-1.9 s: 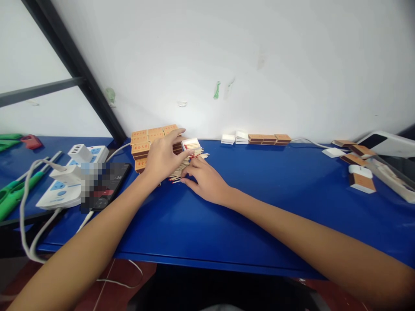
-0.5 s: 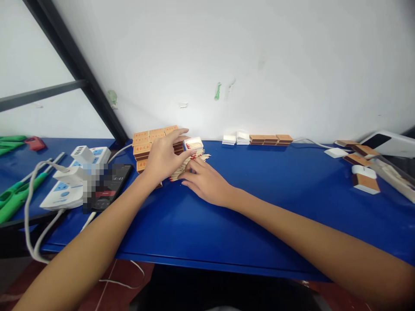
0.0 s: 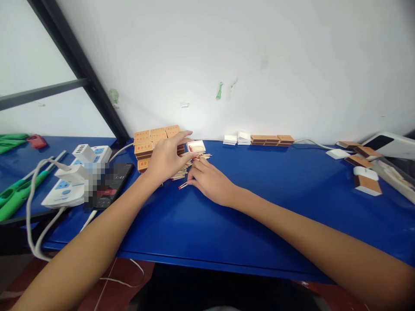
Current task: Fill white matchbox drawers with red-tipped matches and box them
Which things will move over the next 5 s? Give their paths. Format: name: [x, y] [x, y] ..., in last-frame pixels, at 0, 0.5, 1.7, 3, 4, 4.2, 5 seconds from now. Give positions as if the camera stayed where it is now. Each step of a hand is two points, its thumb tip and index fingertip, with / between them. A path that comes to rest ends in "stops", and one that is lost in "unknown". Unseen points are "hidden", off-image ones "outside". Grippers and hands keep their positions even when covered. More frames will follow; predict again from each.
white matchbox drawer: [196, 146] [196, 150] [195, 146] [201, 157] [193, 145] [193, 146] [200, 156]
small bunch of red-tipped matches: [185, 185] [187, 186] hidden [202, 156] hidden hidden hidden
left hand: [196, 153]/[193, 134] [195, 156]/[195, 138] [195, 153]/[191, 134] [204, 163]/[201, 141] [193, 152]/[189, 133] [194, 153]/[190, 134] [202, 163]/[199, 143]
right hand: [188, 181]/[190, 183] [186, 184]/[188, 185] [185, 182]/[182, 181] [208, 152]/[205, 155] [205, 163]/[204, 164] [206, 163]/[205, 165] [205, 155]/[204, 157]

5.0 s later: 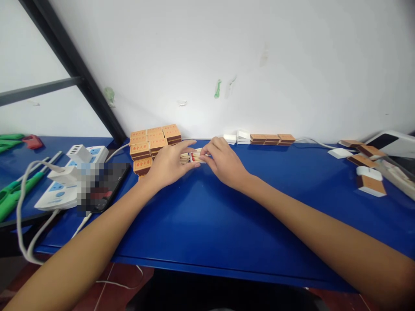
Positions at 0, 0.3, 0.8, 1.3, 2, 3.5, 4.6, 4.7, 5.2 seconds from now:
white matchbox drawer: [198, 156] [191, 148] [190, 148] [190, 153] [199, 156] [196, 156] [198, 154] [193, 149] [190, 148]
left hand: [199, 163]/[197, 142] [193, 155]/[188, 136] [192, 154]/[188, 136] [191, 159]/[189, 140] [201, 163]/[197, 143] [197, 163]/[194, 144] [201, 160]/[196, 142] [197, 156]/[191, 140] [192, 154]/[188, 138]
right hand: [203, 155]/[201, 157] [205, 157]/[201, 159] [203, 162]/[200, 163] [207, 156]/[207, 159] [207, 151]/[204, 155] [208, 151]/[207, 154] [207, 150]/[205, 152] [207, 153]/[205, 156] [201, 167]/[203, 167]

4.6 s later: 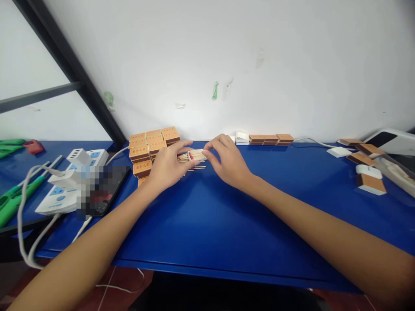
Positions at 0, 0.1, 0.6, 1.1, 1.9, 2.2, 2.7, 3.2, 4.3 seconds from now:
white matchbox drawer: [196, 155] [191, 150] [189, 149] [195, 159] [190, 148] [190, 149] [191, 150] [194, 157] [192, 148]
left hand: [199, 161]/[194, 144] [195, 157]/[190, 142] [191, 156]/[187, 140] [195, 166]/[193, 149] [194, 155]/[187, 139] [193, 156]/[187, 139] [195, 156]/[187, 140] [193, 164]/[192, 145] [195, 155]/[188, 139]
right hand: [206, 151]/[204, 154] [205, 154]/[204, 157] [200, 168]/[202, 169] [206, 156]/[206, 158] [205, 161]/[203, 161] [206, 163]/[206, 164] [202, 166]/[203, 166] [206, 156]/[206, 158] [203, 163]/[205, 166]

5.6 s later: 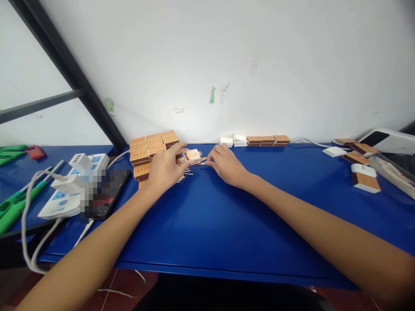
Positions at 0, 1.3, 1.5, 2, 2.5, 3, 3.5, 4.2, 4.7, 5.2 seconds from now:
white matchbox drawer: [192, 155] [202, 163] [204, 164] [204, 165] [203, 162] [204, 157] [206, 161] [207, 162] hidden hidden
orange matchbox sleeve: [281, 138] [281, 138] [281, 138] [281, 138] [297, 110] [223, 159] [223, 159] [221, 159] [212, 177] [194, 158]
left hand: [191, 162]/[188, 145] [202, 168]/[200, 152] [205, 170]/[202, 153] [205, 171]/[202, 153] [203, 168]/[199, 152] [208, 164]/[200, 150] [209, 171]/[205, 155] [212, 173]/[205, 155] [221, 195]/[219, 162] [199, 169]/[195, 151]
right hand: [207, 161]/[207, 162] [236, 140]/[234, 137] [252, 133]/[252, 130] [290, 129]/[291, 129] [297, 111]/[302, 108] [225, 157]/[231, 153] [229, 154]/[230, 153] [236, 148]/[230, 146] [223, 170]/[208, 159] [230, 162]/[222, 146]

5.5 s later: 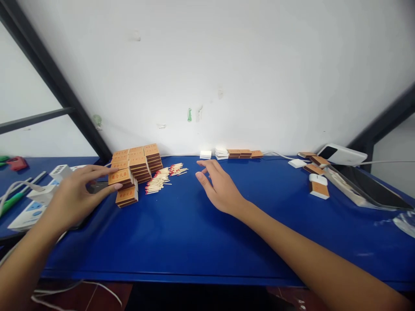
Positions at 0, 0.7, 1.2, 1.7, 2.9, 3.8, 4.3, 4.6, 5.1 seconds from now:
white matchbox drawer: [206, 153] [206, 153] [206, 153] [193, 158] [163, 156] [182, 184] [182, 183] [188, 187] [188, 187]
small bunch of red-tipped matches: hidden hidden hidden hidden [153, 195] [204, 185] [204, 184] [190, 187] [189, 186]
left hand: [122, 182]/[118, 170] [120, 183]/[115, 171] [177, 173]/[181, 167] [176, 176]/[176, 166] [162, 164]/[158, 151] [181, 190]/[182, 178] [181, 189]/[181, 178] [186, 194]/[186, 182] [187, 195]/[187, 183]
right hand: [198, 174]/[194, 164] [197, 176]/[194, 174] [194, 167]/[193, 168] [196, 162]/[196, 163] [157, 194]/[158, 194] [208, 182]/[210, 185] [207, 181]/[209, 186] [196, 185]/[196, 187] [194, 186]/[194, 188]

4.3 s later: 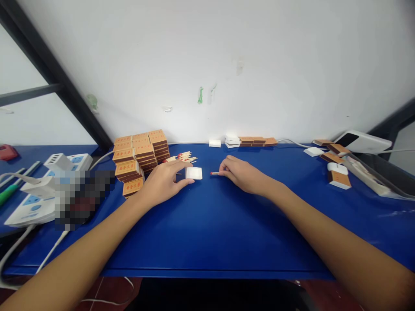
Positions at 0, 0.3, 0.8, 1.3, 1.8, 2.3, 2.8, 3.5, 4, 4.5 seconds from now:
white matchbox drawer: [194, 173] [202, 177] [202, 177] [202, 176] [175, 147] [172, 145] [174, 148] [181, 161] [176, 152] [176, 152]
small bunch of red-tipped matches: [217, 174] [203, 177] [202, 177] [203, 178] hidden hidden hidden hidden hidden hidden
left hand: [193, 180]/[192, 167] [200, 185]/[199, 171] [202, 185]/[200, 173] [203, 185]/[199, 170] [176, 155]/[169, 143] [173, 153]/[167, 140] [175, 156]/[170, 144] [182, 167]/[179, 156] [177, 159]/[172, 148] [176, 159]/[172, 147]
right hand: [220, 171]/[222, 175] [210, 175]/[211, 177] [209, 177]/[209, 178] [209, 177]/[208, 178] [186, 174]/[185, 174] [181, 175]/[182, 176] [169, 185]/[170, 185] [188, 157]/[187, 157] [195, 164]/[195, 165] [187, 165]/[187, 165]

